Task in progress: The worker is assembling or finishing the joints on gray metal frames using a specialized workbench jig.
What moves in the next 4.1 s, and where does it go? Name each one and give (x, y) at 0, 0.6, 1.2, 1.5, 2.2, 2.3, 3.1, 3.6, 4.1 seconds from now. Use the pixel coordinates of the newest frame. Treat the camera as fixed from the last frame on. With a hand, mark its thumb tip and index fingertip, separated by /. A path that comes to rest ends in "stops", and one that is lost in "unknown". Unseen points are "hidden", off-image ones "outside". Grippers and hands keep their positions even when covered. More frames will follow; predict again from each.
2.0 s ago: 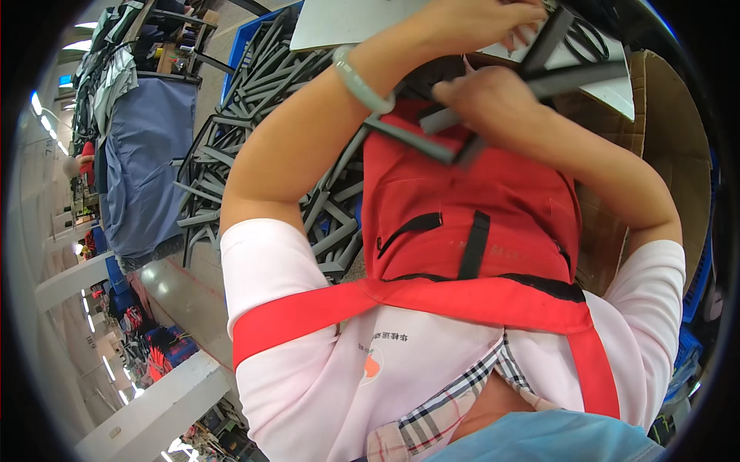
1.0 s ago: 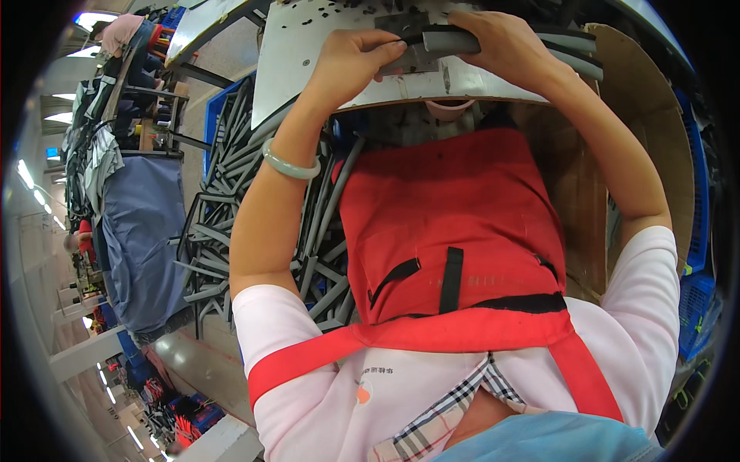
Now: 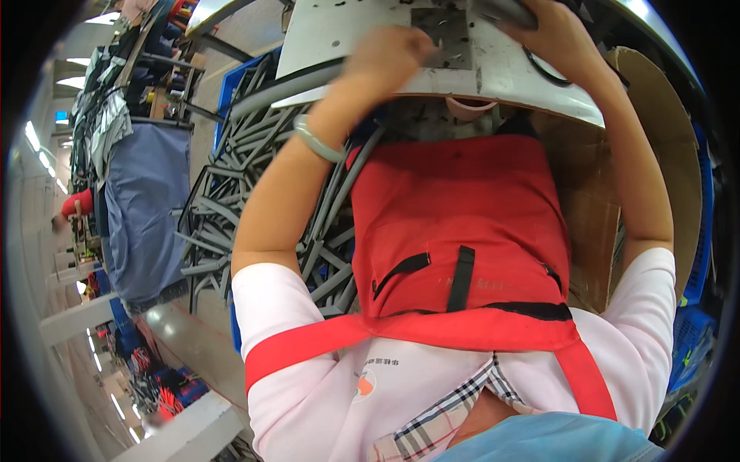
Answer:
gray tube handles on black webbing: (503, 12) (546, 87) (519, 41) (511, 32) (522, 17) (533, 11) (603, 203) (604, 242) hidden
left hand: (424, 46)/(426, 46) (496, 124)/(501, 100) (421, 17)/(425, 29) (411, 7)/(417, 17) outside (362, 6)/(369, 12) (421, 160)/(425, 157) (416, 165)/(417, 162) (450, 187)/(451, 165)
right hand: (503, 30)/(506, 0) (520, 102)/(501, 62) (516, 51)/(495, 15) (509, 52)/(492, 13) (511, 29)/outside (529, 11)/outside (679, 157)/(688, 146) (593, 256)/(608, 247) (621, 172)/(619, 158)

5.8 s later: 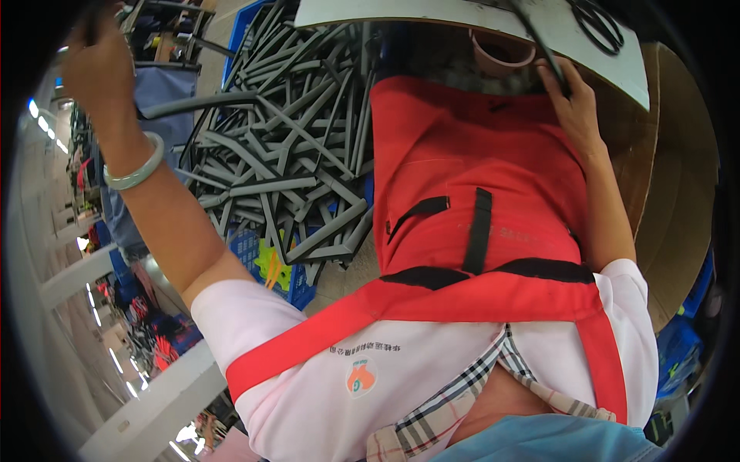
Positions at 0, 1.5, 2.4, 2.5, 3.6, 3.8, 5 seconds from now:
gray tube handles on black webbing: (191, 105) outside (500, 49) (503, 50) outside outside outside
right hand: (545, 73)/(545, 60) (507, 79)/(502, 80) (532, 60)/(530, 39) (542, 63)/(541, 37) (569, 8)/outside outside (557, 22)/outside

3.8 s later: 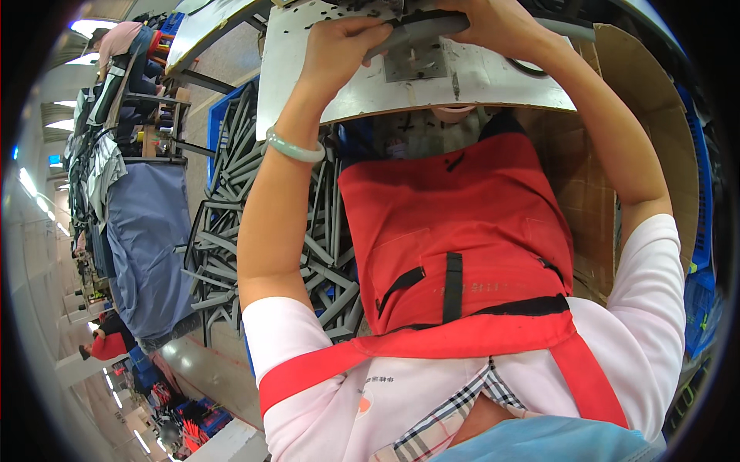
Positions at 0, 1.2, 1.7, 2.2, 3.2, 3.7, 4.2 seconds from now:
gray tube handles on black webbing: (419, 29) (444, 61) (441, 33) (433, 23) (424, 93) (449, 39) (451, 23)
left hand: (388, 29)/(386, 27) (390, 70)/(386, 64) (394, 42)/(385, 38) (382, 32)/(380, 32) (411, 83)/(407, 85) (399, 51)/(398, 52) (399, 31)/(397, 32)
right hand: (456, 37)/(443, 7) (483, 77)/(485, 44) (464, 52)/(459, 12) (460, 41)/(458, 1) (456, 103)/(432, 73) (498, 50)/outside (491, 38)/outside

